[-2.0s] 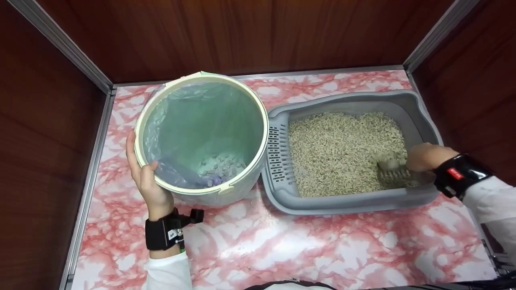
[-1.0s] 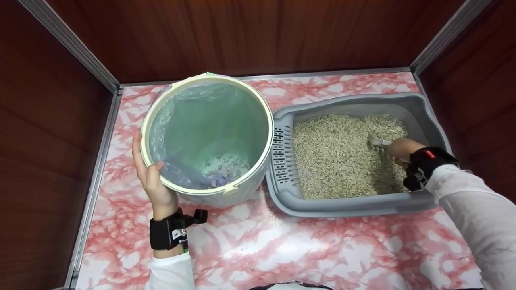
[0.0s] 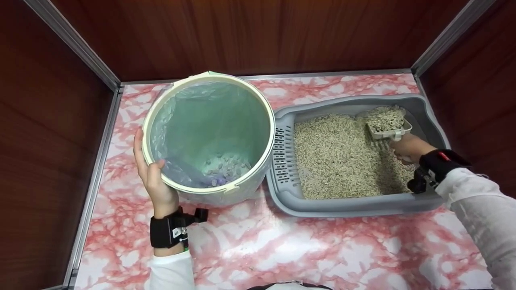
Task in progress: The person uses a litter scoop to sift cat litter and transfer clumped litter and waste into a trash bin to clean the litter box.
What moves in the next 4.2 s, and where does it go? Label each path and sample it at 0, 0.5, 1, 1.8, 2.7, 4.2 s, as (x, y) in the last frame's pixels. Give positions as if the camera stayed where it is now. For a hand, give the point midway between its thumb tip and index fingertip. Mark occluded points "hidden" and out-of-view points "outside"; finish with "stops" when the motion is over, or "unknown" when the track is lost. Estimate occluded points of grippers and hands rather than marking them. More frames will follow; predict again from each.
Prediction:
white slotted litter scoop: (389, 126) (392, 122) (393, 120) (381, 123) (386, 104) (365, 119)

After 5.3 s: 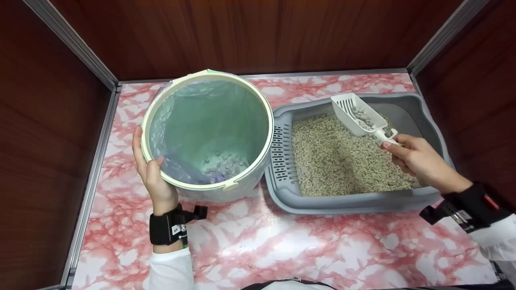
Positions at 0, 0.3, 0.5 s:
white slotted litter scoop: (360, 117) (352, 107) (331, 100)
right hand: (385, 145) (384, 137) (371, 129)

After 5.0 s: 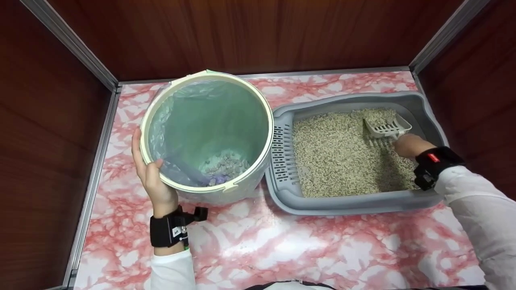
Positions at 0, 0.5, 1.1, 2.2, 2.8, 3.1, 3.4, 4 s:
white slotted litter scoop: hidden (391, 120) (379, 118) (388, 98) (369, 108) (367, 109) (365, 113) hidden

